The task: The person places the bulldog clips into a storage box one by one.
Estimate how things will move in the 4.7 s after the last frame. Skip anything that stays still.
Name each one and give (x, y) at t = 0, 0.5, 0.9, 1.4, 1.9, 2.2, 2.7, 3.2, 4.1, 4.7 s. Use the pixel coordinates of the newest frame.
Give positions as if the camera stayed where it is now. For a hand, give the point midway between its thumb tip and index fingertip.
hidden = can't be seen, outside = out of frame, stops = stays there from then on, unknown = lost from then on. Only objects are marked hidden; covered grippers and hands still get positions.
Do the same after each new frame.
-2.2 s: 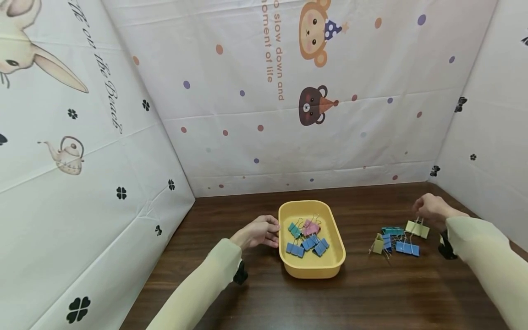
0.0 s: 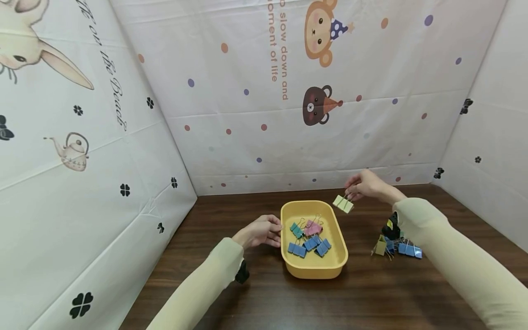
large pale yellow binder clip: (343, 204) (324, 209) (310, 224) stops
teal binder clip: (396, 233) (396, 233) (396, 233) (396, 233) (396, 233) (396, 233) (397, 232) (387, 220) (348, 202) (326, 205)
right hand: (351, 190) (329, 195) (326, 197) (364, 199) (392, 218) (394, 225) (394, 227) (386, 217) (358, 207) (331, 208)

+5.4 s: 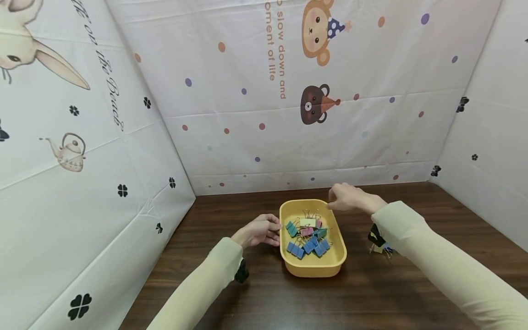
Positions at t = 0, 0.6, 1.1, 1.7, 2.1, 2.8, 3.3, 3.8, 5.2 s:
yellow binder clip: (378, 248) (378, 248) (379, 245) (366, 230) (350, 216) (318, 214) (316, 230) stops
right hand: (332, 208) (374, 233) (379, 243) (368, 226) (351, 214) (318, 211) (336, 207) (384, 220) (396, 227)

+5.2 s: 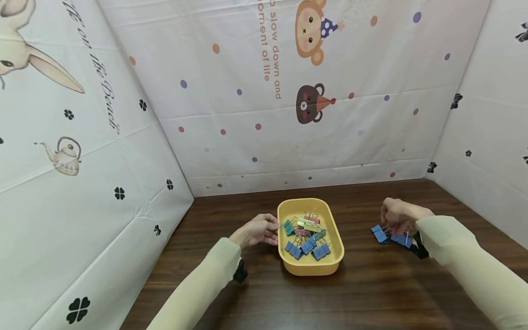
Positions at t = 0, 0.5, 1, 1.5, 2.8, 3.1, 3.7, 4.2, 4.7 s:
blue binder clip: (379, 234) (374, 227) (361, 218) (342, 209) (289, 229) stops
right hand: (392, 224) (386, 218) (372, 208) (354, 201) (321, 201) (346, 201) (394, 214) (404, 224) (406, 227)

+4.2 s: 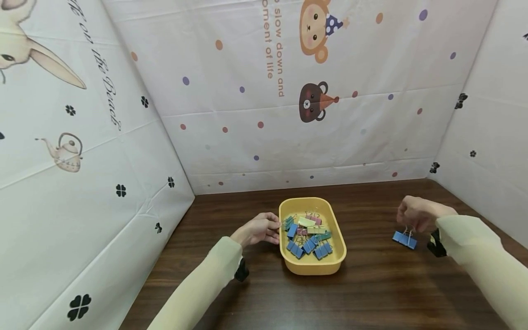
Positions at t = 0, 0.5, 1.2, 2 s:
large blue binder clip: (404, 240) (402, 239) (374, 223) (332, 210)
right hand: (408, 225) (409, 228) (383, 213) (337, 199)

